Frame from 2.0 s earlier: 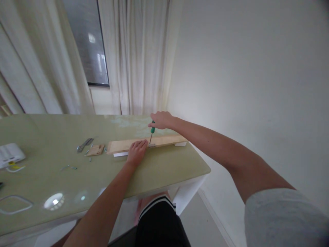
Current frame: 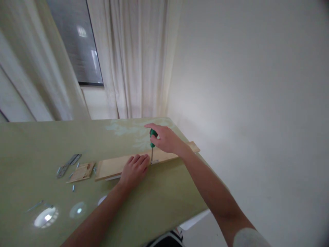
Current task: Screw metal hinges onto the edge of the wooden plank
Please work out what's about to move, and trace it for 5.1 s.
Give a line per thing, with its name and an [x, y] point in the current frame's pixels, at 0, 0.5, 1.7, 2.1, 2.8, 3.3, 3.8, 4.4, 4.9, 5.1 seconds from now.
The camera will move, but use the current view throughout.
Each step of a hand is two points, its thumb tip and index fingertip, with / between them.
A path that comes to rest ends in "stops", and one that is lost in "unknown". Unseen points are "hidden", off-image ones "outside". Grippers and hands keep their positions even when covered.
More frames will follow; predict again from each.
right hand: [152, 136]/[144, 127] [151, 134]/[149, 133] [147, 139]/[148, 135] [145, 142]/[146, 137] [149, 138]/[148, 133] [147, 139]/[150, 134] [147, 139]/[147, 133] [145, 141]/[151, 136] [146, 140]/[149, 135] [153, 140]/[145, 132]

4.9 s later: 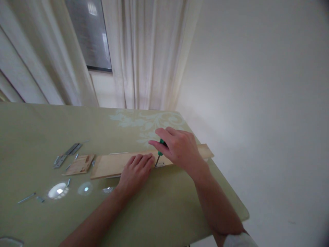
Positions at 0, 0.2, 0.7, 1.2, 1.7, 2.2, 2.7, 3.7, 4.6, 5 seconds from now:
right hand: [151, 143]/[156, 135] [161, 144]/[151, 132] [163, 142]/[153, 132] [158, 145]/[151, 134] [159, 141]/[158, 130] [155, 143]/[154, 132] [155, 148]/[148, 128] [157, 152]/[147, 133] [159, 147]/[156, 135] [164, 144]/[158, 134]

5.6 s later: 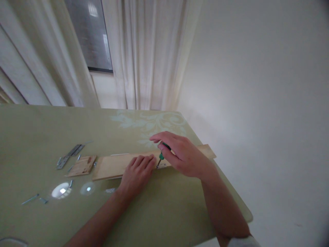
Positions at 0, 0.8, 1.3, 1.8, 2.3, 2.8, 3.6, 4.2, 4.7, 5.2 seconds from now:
green-handled screwdriver: [162, 155] [161, 151] [160, 150] [159, 152] [161, 151] [162, 152] [161, 151] [173, 144] [187, 187] [187, 188]
right hand: [159, 145]/[150, 139] [161, 139]/[159, 138] [163, 140]/[153, 128] [156, 154]/[153, 145] [163, 143]/[154, 133] [161, 146]/[155, 136] [159, 145]/[157, 136] [183, 139]/[186, 126] [205, 185]/[202, 182] [205, 187]/[202, 183]

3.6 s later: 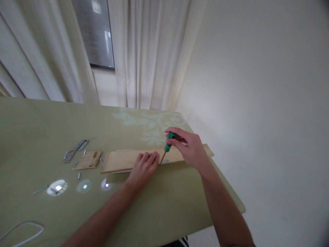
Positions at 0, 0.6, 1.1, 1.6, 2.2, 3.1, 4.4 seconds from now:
green-handled screwdriver: [168, 147] [179, 141] [188, 181] [188, 182] [187, 182] [186, 184] [192, 188]
right hand: [167, 141]/[164, 133] [188, 136]/[191, 125] [205, 180]/[201, 177] [204, 181]/[201, 178] [204, 179]/[200, 177] [201, 179]/[199, 177] [207, 178]/[206, 174]

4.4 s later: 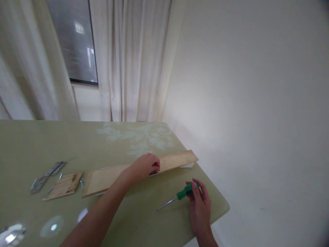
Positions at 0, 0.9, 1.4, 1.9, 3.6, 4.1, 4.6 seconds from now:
green-handled screwdriver: [181, 195] [164, 148] stops
left hand: [158, 169]/[157, 173] [156, 173]/[155, 173] [157, 178]/[157, 173] [156, 175]/[157, 172] unknown
right hand: [193, 182]/[193, 179] [157, 144]/[158, 136] [157, 144]/[159, 139] [158, 146]/[152, 138] [164, 144]/[155, 138] stops

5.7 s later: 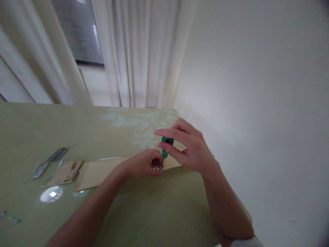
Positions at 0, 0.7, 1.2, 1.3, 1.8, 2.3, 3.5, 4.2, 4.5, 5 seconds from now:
left hand: [158, 172]/[160, 170] [159, 173]/[159, 170] [159, 173]/[161, 170] [159, 173]/[161, 170] [159, 173]/[162, 170] [158, 173]/[161, 170] [164, 163]/[163, 159] [171, 156]/[169, 150] [169, 152]/[170, 150] [170, 153]/[170, 149]
right hand: [161, 143]/[154, 133] [169, 143]/[152, 127] [168, 140]/[155, 120] [167, 140]/[154, 126] [166, 143]/[158, 135] [164, 148]/[156, 134] [168, 144]/[156, 128] [165, 149]/[159, 140] [169, 147]/[160, 135] [170, 147]/[160, 134]

